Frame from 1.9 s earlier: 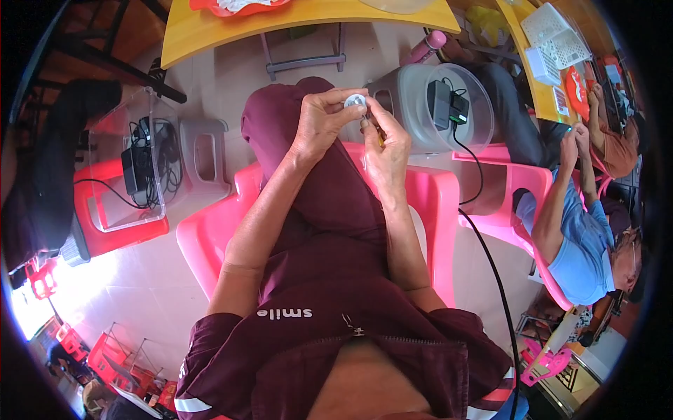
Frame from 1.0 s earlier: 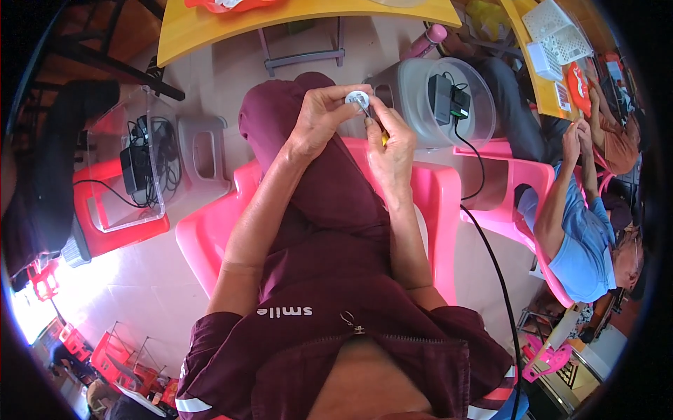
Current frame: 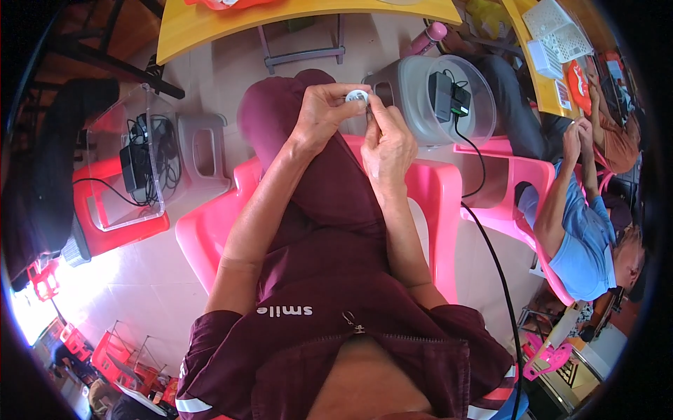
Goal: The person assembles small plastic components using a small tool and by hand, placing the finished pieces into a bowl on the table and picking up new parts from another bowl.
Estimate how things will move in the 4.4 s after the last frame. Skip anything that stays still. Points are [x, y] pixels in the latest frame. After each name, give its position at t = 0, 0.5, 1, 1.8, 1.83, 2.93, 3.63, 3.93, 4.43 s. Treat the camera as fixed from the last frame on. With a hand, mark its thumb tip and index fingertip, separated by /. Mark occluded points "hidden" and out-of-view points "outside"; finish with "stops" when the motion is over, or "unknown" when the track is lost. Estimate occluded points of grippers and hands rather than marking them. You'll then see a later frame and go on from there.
small round white plastic part: [356, 98] [356, 98] [356, 98] [356, 93] [356, 92] [360, 93] [359, 92] [359, 92] [338, 44]
left hand: [364, 104]/[369, 90] [365, 102]/[370, 88] [365, 103]/[370, 89] [354, 89]/[363, 80] [351, 85]/[365, 79] [353, 84]/[369, 83] [350, 83]/[366, 83] [353, 84]/[368, 83] [333, 28]/[341, 24]
right hand: [374, 119]/[372, 94] [374, 117]/[372, 94] [373, 116]/[371, 94] [370, 109]/[370, 87] [371, 108]/[371, 87] [372, 106]/[370, 90] [372, 108]/[371, 93] [370, 104]/[369, 91] [339, 134]/[337, 114]

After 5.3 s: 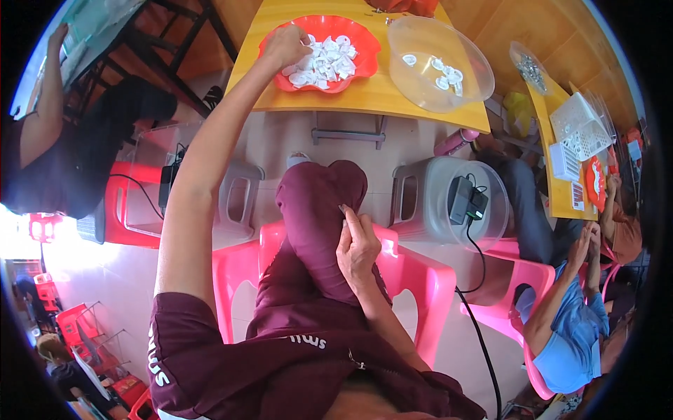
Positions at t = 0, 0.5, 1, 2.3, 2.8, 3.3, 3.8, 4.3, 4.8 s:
small screwdriver with yellow and black handle: [344, 212] [345, 211] [341, 211] [421, 203] [412, 203] [410, 228] stops
left hand: [307, 47]/[305, 43] [309, 49]/[315, 44] [307, 38]/[305, 33] [388, 194]/[403, 187] [386, 194]/[400, 190] [389, 203]/[399, 186] [389, 207]/[398, 186] stops
right hand: [346, 221]/[347, 207] [349, 222]/[347, 207] [347, 222]/[345, 207] [404, 199]/[406, 196] [400, 200]/[405, 193] [405, 217]/[409, 198] [401, 215]/[404, 198] stops

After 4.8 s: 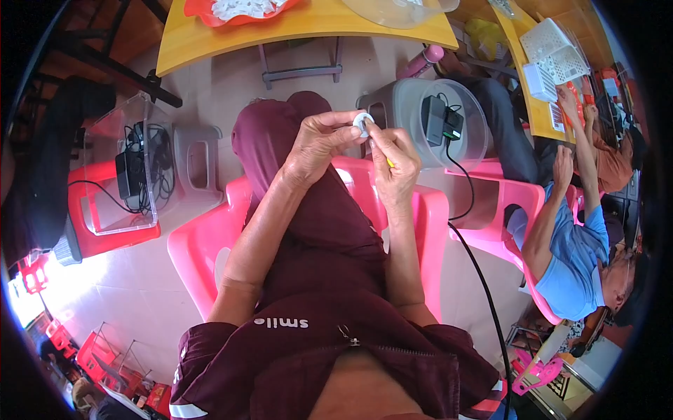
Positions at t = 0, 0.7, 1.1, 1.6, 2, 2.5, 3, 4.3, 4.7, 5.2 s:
small screwdriver with yellow and black handle: [387, 159] [383, 162] [381, 164] [382, 168] [383, 170] [380, 165] [375, 155] stops
right hand: [374, 141]/[372, 122] [377, 152]/[364, 126] [368, 146]/[366, 125] [369, 151]/[363, 127] [372, 153]/[368, 131] [371, 147]/[370, 124] [373, 144]/[377, 118] [358, 146]/[364, 123] stops

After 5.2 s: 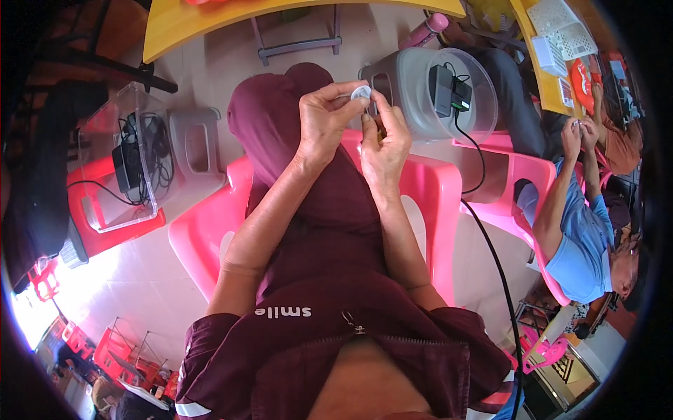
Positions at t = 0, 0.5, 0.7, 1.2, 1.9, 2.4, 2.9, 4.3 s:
left hand: [364, 100]/[365, 85] [365, 100]/[367, 85] [355, 91]/[364, 82] [349, 86]/[368, 79] [363, 98]/[365, 82] [361, 95]/[362, 80] stops

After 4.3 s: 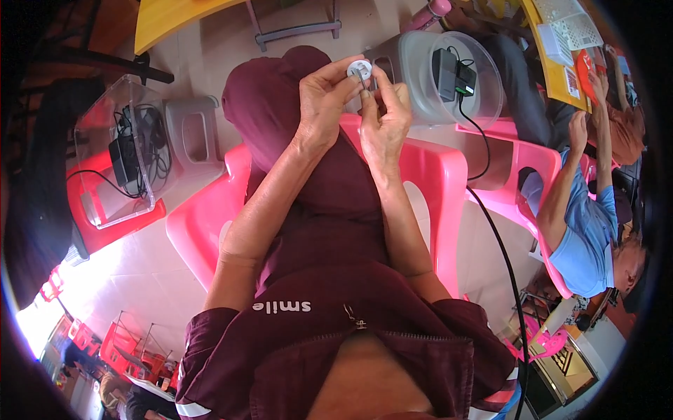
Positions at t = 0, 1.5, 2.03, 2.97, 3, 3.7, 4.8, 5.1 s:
small round white plastic part: [360, 71] [360, 72] [358, 71] [358, 70] [358, 70] [368, 76] [374, 82] [374, 82]
small screwdriver with yellow and black handle: [376, 102] [371, 100] [365, 94] [368, 93] [368, 93] [388, 91] [399, 96] [399, 96]
left hand: [358, 77]/[361, 59] [364, 79]/[363, 61] [362, 76]/[362, 64] [363, 76]/[361, 61] [363, 76]/[361, 61] [358, 74]/[368, 64] [366, 81]/[373, 68] [366, 80]/[375, 68]
right hand: [366, 93]/[371, 67] [367, 94]/[375, 70] [362, 91]/[371, 68] [365, 90]/[373, 66] [365, 90]/[373, 66] [373, 87]/[379, 72] [376, 84]/[378, 76] [378, 84]/[378, 77]

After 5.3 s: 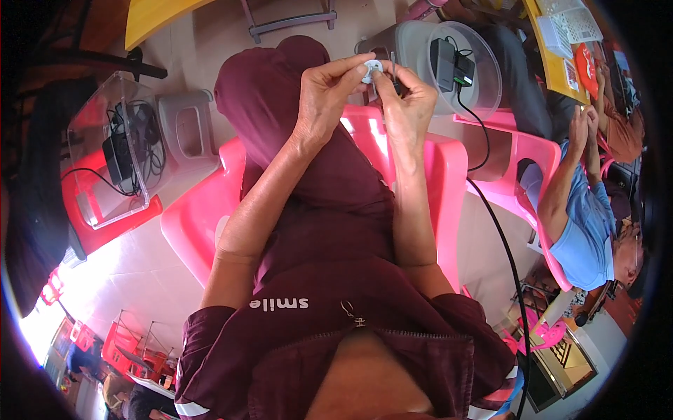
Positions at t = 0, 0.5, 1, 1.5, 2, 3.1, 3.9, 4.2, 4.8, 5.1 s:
small screwdriver with yellow and black handle: [396, 84] [393, 85] [393, 87] [391, 88] [396, 88] [383, 105] [377, 100] [377, 102] stops
right hand: [376, 73]/[376, 64] [377, 73]/[379, 64] [379, 76]/[381, 65] [378, 74]/[381, 66] [377, 76]/[378, 68] [381, 98]/[379, 83] [376, 90]/[374, 80] stops

